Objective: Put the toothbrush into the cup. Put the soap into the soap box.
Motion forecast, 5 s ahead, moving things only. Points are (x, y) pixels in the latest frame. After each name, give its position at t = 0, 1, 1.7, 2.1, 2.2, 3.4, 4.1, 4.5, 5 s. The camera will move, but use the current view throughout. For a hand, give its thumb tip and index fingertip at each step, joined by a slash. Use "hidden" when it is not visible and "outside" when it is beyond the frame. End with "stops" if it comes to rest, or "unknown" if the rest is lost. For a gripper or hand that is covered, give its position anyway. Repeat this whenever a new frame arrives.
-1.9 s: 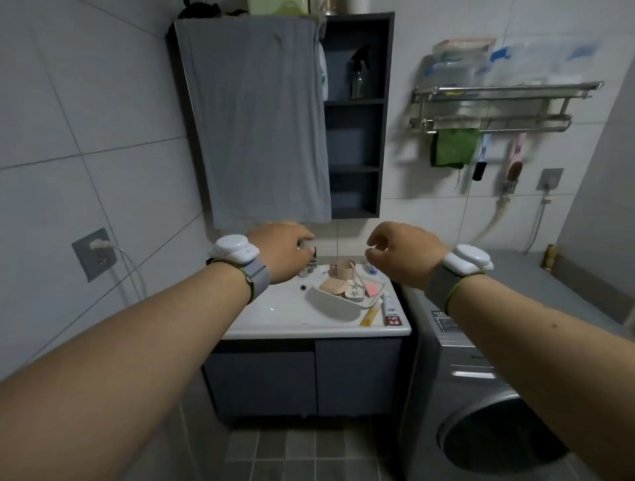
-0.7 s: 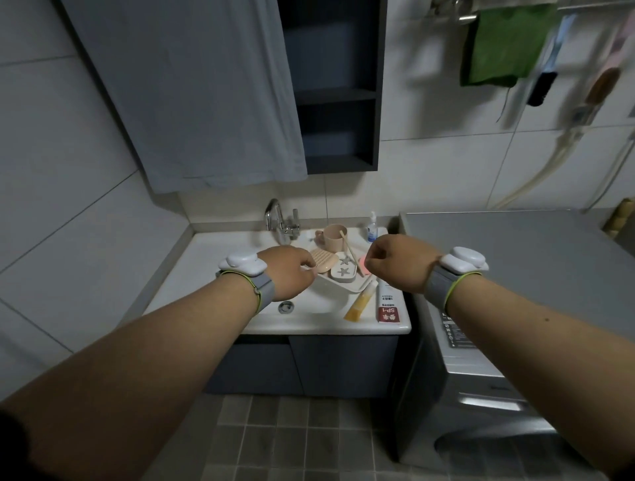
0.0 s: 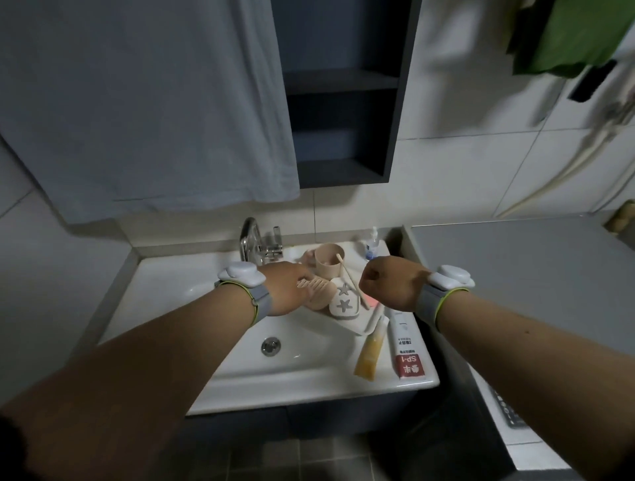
beige toothbrush: (351, 280) (351, 280) (348, 266) (340, 257) stops
pink soap bar: (368, 300) (368, 300) (368, 300) (368, 300) (368, 300) (368, 300) (365, 289) (371, 281) (347, 278)
left hand: (312, 287)/(315, 276) (326, 270)/(322, 275) (325, 270)/(326, 275) (324, 266)/(330, 269) (324, 267)/(330, 270) (320, 272)/(317, 273) (317, 288)/(317, 275) (313, 291)/(312, 277) (309, 292)/(308, 278)
right hand: (364, 282)/(366, 290) (352, 273)/(356, 272) (351, 274)/(355, 279) (345, 256)/(349, 256) (342, 255)/(347, 254) (371, 266)/(371, 258) (364, 287)/(370, 288) (373, 276)/(374, 273) (346, 265)/(351, 272)

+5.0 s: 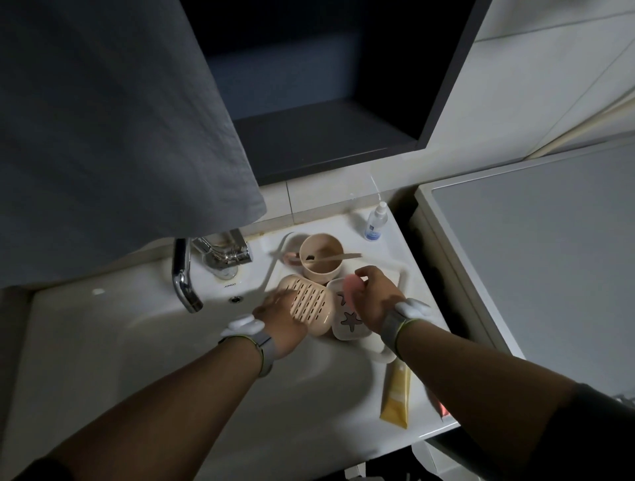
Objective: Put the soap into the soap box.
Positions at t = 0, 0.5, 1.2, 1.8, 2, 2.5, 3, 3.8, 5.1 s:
pink soap bar: (352, 288) (342, 296) (344, 295) (347, 295) (351, 298) hidden hidden hidden hidden
peach slotted soap box lid: (307, 303) (303, 305) (301, 304) (316, 317) (328, 321) (347, 315) (347, 312) (354, 288) (366, 276)
left hand: (302, 320)/(294, 291) (295, 321)/(289, 298) (289, 318)/(298, 315) (292, 322)/(303, 318) (304, 326)/(317, 322) (328, 321)/(339, 318) (331, 318)/(340, 317) (323, 288)/(326, 296) (309, 272)/(314, 278)
right hand: (349, 271)/(354, 273) (342, 292)/(341, 286) (322, 300)/(329, 293) (319, 307)/(336, 321) (344, 319)/(351, 326) (366, 315)/(372, 328) (370, 313)/(374, 303) (359, 315)/(369, 273) (381, 300)/(381, 267)

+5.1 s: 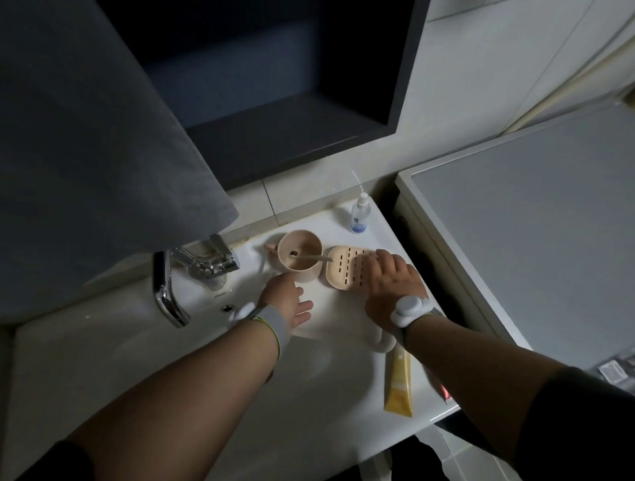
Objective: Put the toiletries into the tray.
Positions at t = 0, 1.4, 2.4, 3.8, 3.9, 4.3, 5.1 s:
yellow tube: (399, 375) (404, 365) (410, 346) (313, 322) (311, 321) (314, 319) (300, 317)
white and red toothpaste tube: (442, 387) (428, 331) (454, 344) (356, 311) (355, 310) (348, 306) (326, 303)
left hand: (296, 272)/(302, 277) (406, 369)/(403, 388) (417, 372)/(397, 369) (306, 326)/(304, 319) (305, 324)/(304, 317) (305, 322)/(310, 312) (299, 337)/(293, 302)
right hand: (372, 291)/(369, 258) (425, 363)/(435, 329) (449, 376)/(466, 340) (364, 327)/(365, 312) (363, 326)/(364, 310) (355, 322)/(355, 300) (342, 316)/(336, 290)

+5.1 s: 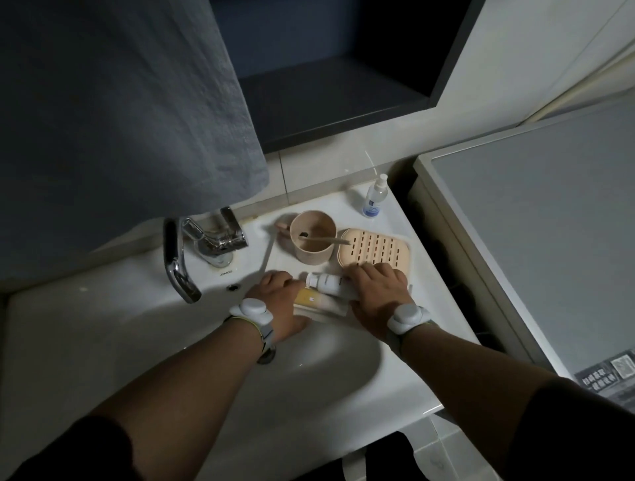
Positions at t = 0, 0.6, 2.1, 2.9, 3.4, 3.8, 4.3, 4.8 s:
yellow tube: (311, 300) (312, 301) (322, 306) stops
small clear spray bottle: (375, 196) (375, 196) (377, 195) (383, 217) (373, 255) (346, 284) (301, 266) (283, 261)
left hand: (309, 319)/(304, 284) (312, 301)/(301, 273) (313, 272)/(301, 259) (313, 282)/(302, 265) (324, 291)/(315, 268) (343, 311)/(334, 288) (321, 278)/(303, 279) (299, 268)/(288, 266)
right hand: (354, 300)/(349, 274) (366, 298)/(359, 282) (371, 198)/(382, 180) (384, 217)/(394, 206) (369, 253)/(386, 245) (339, 288)/(357, 281) (343, 299)/(348, 281) (377, 287)/(371, 279)

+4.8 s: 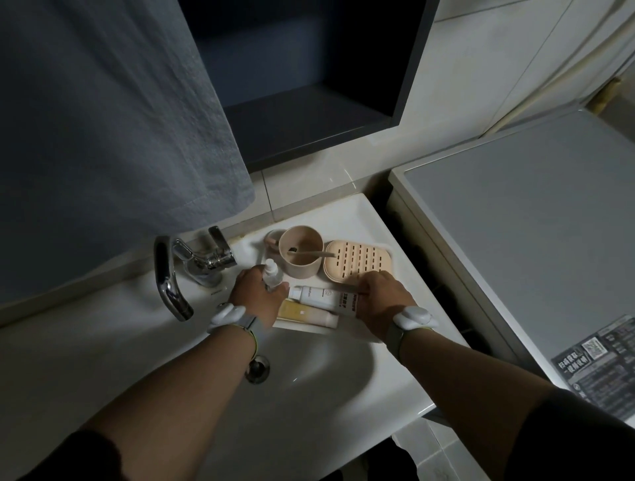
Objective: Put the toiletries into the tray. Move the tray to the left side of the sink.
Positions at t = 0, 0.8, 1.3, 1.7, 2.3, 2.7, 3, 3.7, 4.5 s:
beige toothbrush: (313, 253) (313, 254) (311, 262) (300, 269) (257, 310) (203, 350) (144, 379) (61, 406) (46, 374)
peach slotted soap box lid: (358, 263) (357, 263) (355, 268) (348, 270) (311, 296) (259, 330) (200, 358) (116, 380) (99, 347)
yellow tube: (303, 314) (299, 314) (302, 325) (300, 337) (283, 384) (240, 426) (183, 458) outside (86, 440)
white and red toothpaste tube: (332, 300) (335, 300) (338, 308) (336, 315) (314, 347) (268, 383) (209, 413) (129, 436) (107, 397)
small clear spray bottle: (272, 276) (272, 281) (271, 292) (264, 306) (228, 365) (174, 419) (110, 454) outside (12, 438)
white plastic tray: (323, 288) (324, 287) (325, 296) (321, 303) (294, 339) (247, 376) (191, 405) (112, 429) (94, 392)
peach cup with handle: (301, 251) (301, 251) (298, 261) (286, 271) (243, 316) (189, 359) (131, 390) (50, 414) (40, 377)
left hand: (288, 281)/(276, 280) (260, 290)/(265, 278) (256, 288)/(258, 289) (244, 307)/(248, 311) (213, 374)/(217, 372) (158, 428)/(166, 426) (97, 466)/(104, 469) outside (3, 456)/outside
right hand: (363, 294)/(357, 286) (389, 275)/(397, 275) (390, 283)/(388, 286) (387, 277)/(384, 280) (351, 279)/(349, 288) (296, 300)/(302, 315) (240, 331)/(251, 336) (178, 351)/(184, 353) (153, 330)/(160, 330)

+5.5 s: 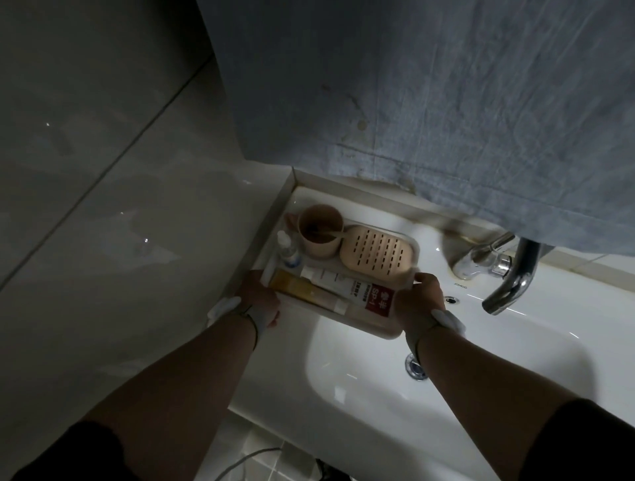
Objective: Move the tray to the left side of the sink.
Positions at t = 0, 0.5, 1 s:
left hand: (266, 289)/(275, 279) (269, 275)/(273, 257) (269, 278)/(271, 256)
right hand: (411, 282)/(412, 274) (409, 274)/(404, 269) (403, 272)/(406, 268)

